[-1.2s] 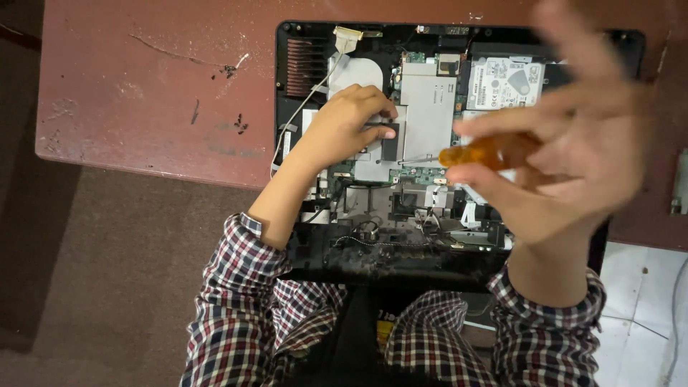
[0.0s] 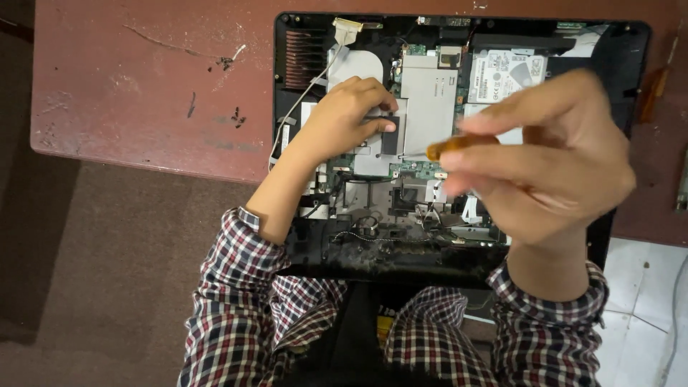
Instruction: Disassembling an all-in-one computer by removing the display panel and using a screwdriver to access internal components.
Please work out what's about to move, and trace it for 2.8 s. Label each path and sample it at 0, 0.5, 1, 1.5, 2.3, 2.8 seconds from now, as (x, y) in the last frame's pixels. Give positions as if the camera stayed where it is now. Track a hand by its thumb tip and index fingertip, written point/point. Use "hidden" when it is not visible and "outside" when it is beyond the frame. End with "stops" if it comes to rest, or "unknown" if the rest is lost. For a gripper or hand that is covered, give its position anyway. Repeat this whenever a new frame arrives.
orange-handled screwdriver: (451, 149) (452, 162) (447, 158) (442, 155) (438, 139) (436, 128)
right hand: (445, 192)/(457, 153) (452, 176)/(457, 131) (465, 189)/(421, 168) (463, 166)/(446, 119) (433, 166)/(451, 112) (432, 142)/(455, 88)

